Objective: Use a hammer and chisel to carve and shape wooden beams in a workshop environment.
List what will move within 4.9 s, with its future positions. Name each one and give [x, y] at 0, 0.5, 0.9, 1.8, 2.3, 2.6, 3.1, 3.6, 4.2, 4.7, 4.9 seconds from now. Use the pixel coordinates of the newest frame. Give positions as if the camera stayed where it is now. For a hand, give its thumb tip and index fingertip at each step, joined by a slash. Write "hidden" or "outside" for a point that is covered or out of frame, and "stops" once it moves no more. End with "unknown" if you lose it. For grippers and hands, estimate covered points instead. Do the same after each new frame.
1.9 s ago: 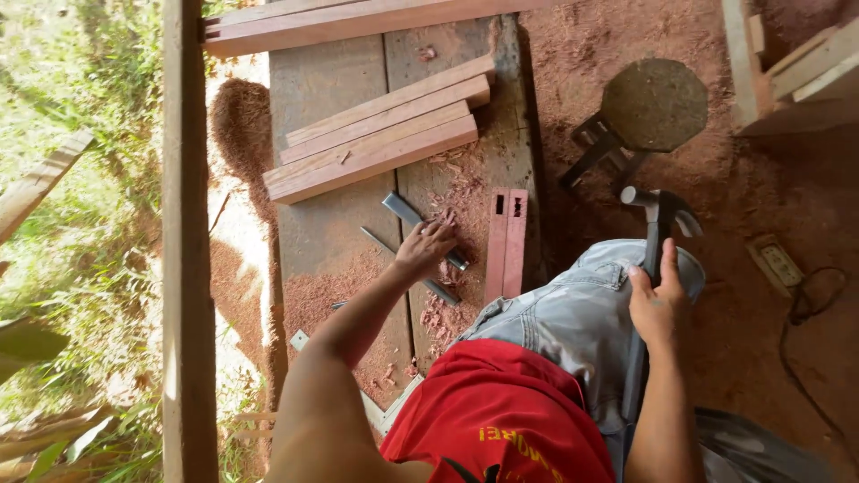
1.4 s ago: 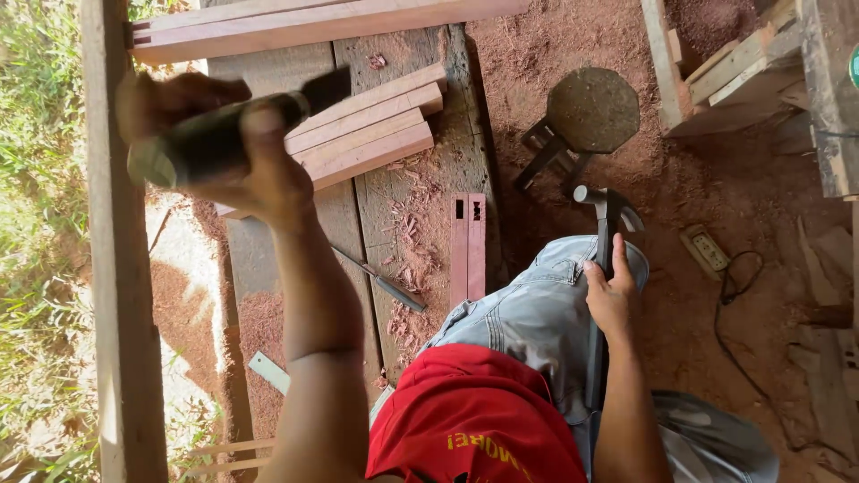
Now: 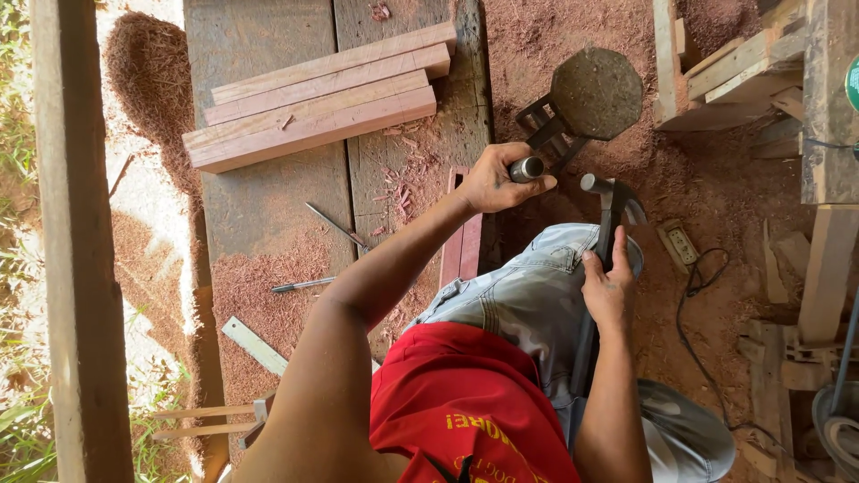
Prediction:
claw hammer: [601, 264] [602, 264] [603, 262] [722, 242] [693, 242] [538, 248] [533, 255] [583, 272] [804, 312] [726, 237] [538, 233]
wide chisel with black metal-capped handle: [514, 172] [510, 164] [504, 158] [500, 171] [498, 173] [488, 185] [487, 193] [505, 146] [491, 174] [493, 176] [485, 182]
left hand: [552, 181]/[522, 179] [542, 174]/[524, 174] [542, 163]/[527, 164] [533, 180]/[511, 178] [526, 183]/[514, 182] [521, 188]/[528, 168] [517, 199]/[510, 188] [535, 148]/[516, 155] [519, 181]/[495, 182] [517, 186]/[498, 185] [512, 187]/[503, 184]
right hand: [587, 252]/[622, 225] [588, 253]/[624, 225] [588, 253]/[624, 226] [664, 263]/[758, 232] [626, 266]/[669, 231] [529, 259]/[546, 219] [531, 264]/[545, 232] [572, 259]/[599, 234] [705, 291]/[810, 280] [672, 265]/[764, 232] [536, 250]/[562, 209]

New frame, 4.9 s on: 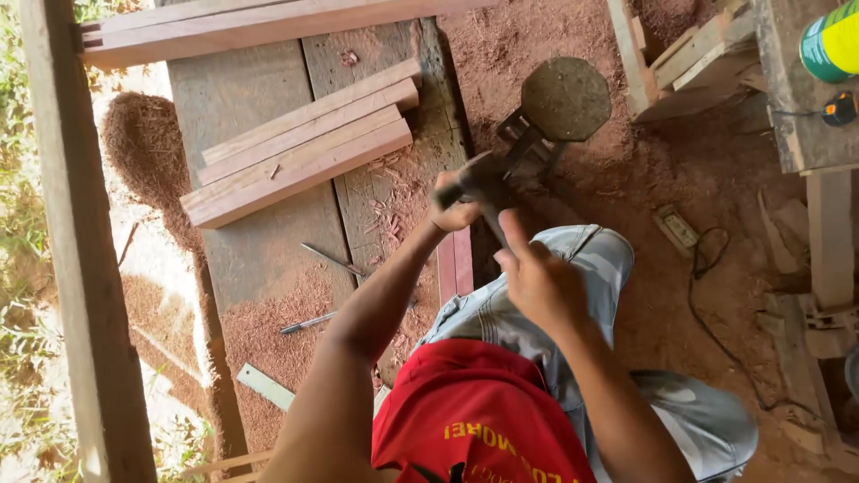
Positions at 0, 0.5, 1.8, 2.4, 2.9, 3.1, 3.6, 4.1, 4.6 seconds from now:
claw hammer: [510, 241] [582, 263] [586, 258] [584, 257] [582, 256] [583, 256] [582, 256] [577, 258] [575, 258]
wide chisel with black metal-capped handle: [459, 199] [453, 123] [456, 179] [447, 186] stops
left hand: [486, 199]/[476, 198] [481, 129]/[474, 139] [484, 182]/[467, 181] [477, 185]/[459, 183] stops
right hand: [512, 258]/[528, 215] [567, 250]/[589, 221] [572, 248]/[595, 221] [570, 247]/[594, 220] [568, 246]/[591, 221] stops

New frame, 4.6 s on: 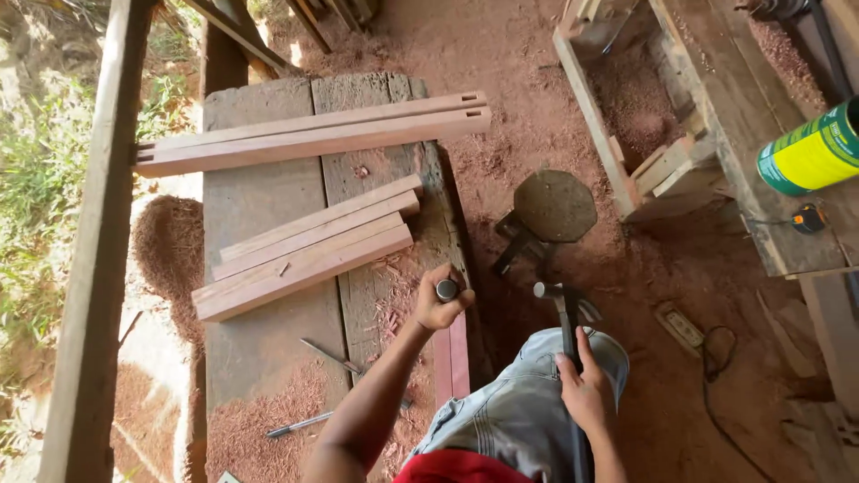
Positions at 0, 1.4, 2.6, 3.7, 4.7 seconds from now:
left hand: [472, 295]/[456, 292] [467, 294]/[453, 291] [472, 299]/[457, 296] [474, 300]/[460, 296] [476, 277]/[465, 278]

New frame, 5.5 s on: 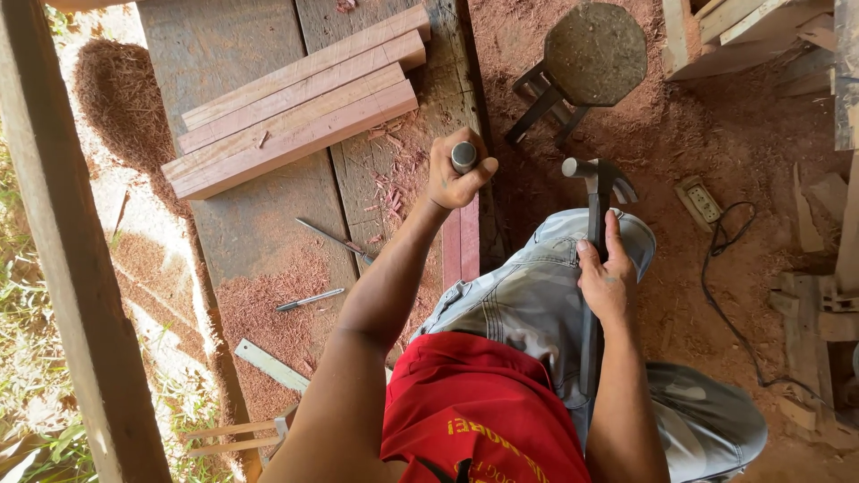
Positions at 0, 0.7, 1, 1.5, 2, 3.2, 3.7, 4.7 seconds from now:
claw hammer: [596, 252] [527, 248] [573, 252] [585, 266] [604, 277] [627, 282] [573, 273] [569, 241]
wide chisel with black metal-capped handle: [463, 158] [466, 174] [476, 164] [458, 155] [453, 131] [477, 173] [431, 170] [476, 166]
left hand: [492, 161]/[474, 160] [496, 180]/[495, 152] [500, 171]/[485, 165] [488, 165]/[469, 161] [484, 137]/[470, 141] [501, 182]/[482, 174] [459, 169]/[450, 173] [499, 173]/[488, 156]
right hand: [581, 242]/[610, 211] [519, 265]/[530, 214] [547, 263]/[580, 235] [563, 274]/[593, 229] [581, 285]/[620, 241] [566, 283]/[606, 245] [554, 284]/[577, 242] [563, 254]/[594, 204]

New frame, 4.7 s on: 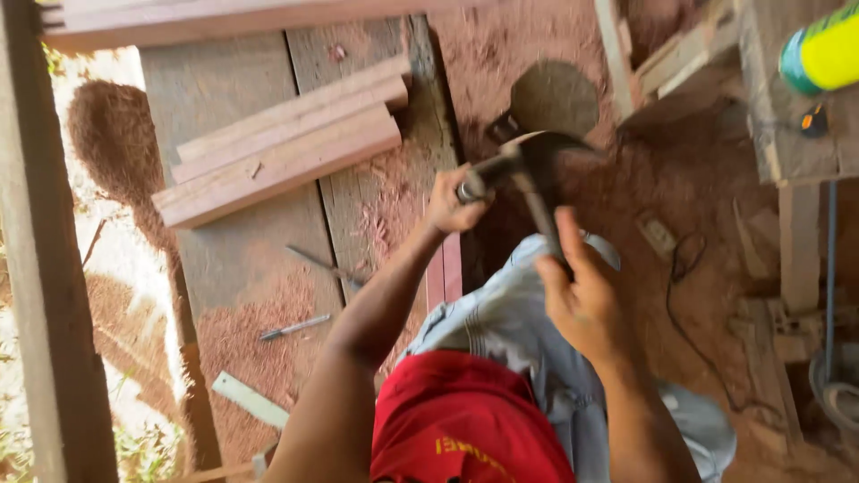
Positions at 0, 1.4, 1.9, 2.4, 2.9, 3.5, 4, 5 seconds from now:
claw hammer: [553, 241] [589, 298] [587, 298] [645, 275] [632, 253] [585, 265] [583, 268] [579, 274]
wide chisel with black metal-capped handle: [466, 193] [444, 180] [441, 175] [463, 200] [467, 195] [467, 179] [407, 197] [360, 234]
narrow chisel with dark handle: [340, 272] [340, 272] [340, 272] [340, 272] [340, 272] [340, 272] [340, 272] [327, 249]
left hand: [487, 199]/[476, 185] [468, 184]/[454, 185] [469, 180]/[455, 182] [488, 202]/[472, 200] [489, 202]/[471, 201] [480, 167]/[473, 172] [436, 199]/[436, 193] [350, 225]/[343, 217]
right hand: [549, 254]/[572, 209] [569, 305]/[600, 265] [563, 310]/[597, 271] [605, 295]/[662, 254] [576, 276]/[591, 252] [569, 260]/[589, 227] [571, 257]/[594, 229] [566, 266]/[588, 234]

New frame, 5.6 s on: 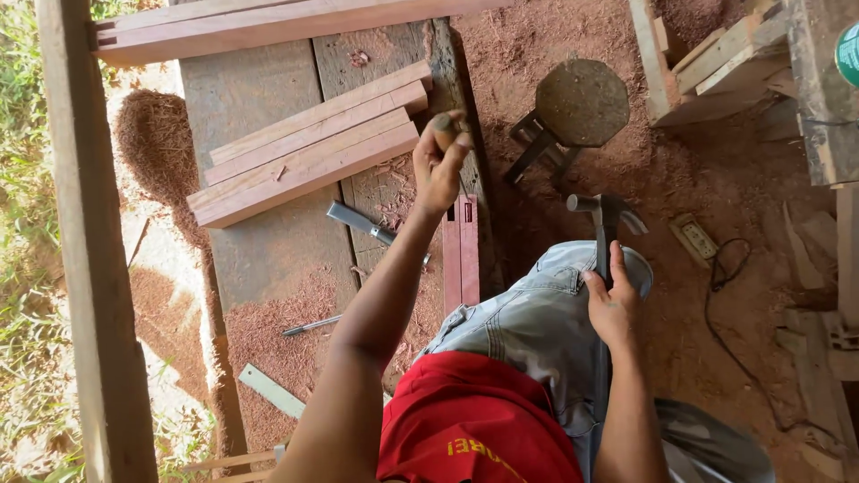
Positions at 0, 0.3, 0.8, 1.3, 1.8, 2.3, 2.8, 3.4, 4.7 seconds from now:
claw hammer: [604, 279] [599, 277] [598, 279] [730, 294] [809, 309] [584, 271] [585, 287] [581, 280] [690, 246]
narrow chisel with dark handle: [450, 148] [459, 154] [449, 171] [463, 198] [466, 191] [468, 225] [470, 129] [496, 165] [486, 187]
left hand: [463, 136]/[455, 112] [488, 142]/[474, 147] [477, 157]/[462, 169] [492, 183]/[475, 190] [494, 177]/[481, 184] [499, 197]/[475, 207] [476, 68]/[480, 79] [517, 164]/[505, 163] [516, 187]/[497, 190]
right hand: [587, 271]/[616, 240] [583, 268]/[612, 237] [580, 270]/[609, 239] [613, 275]/[650, 259] [675, 302]/[777, 264] [568, 271]/[591, 234] [571, 281]/[597, 251] [567, 275]/[592, 244] [660, 272]/[719, 242]

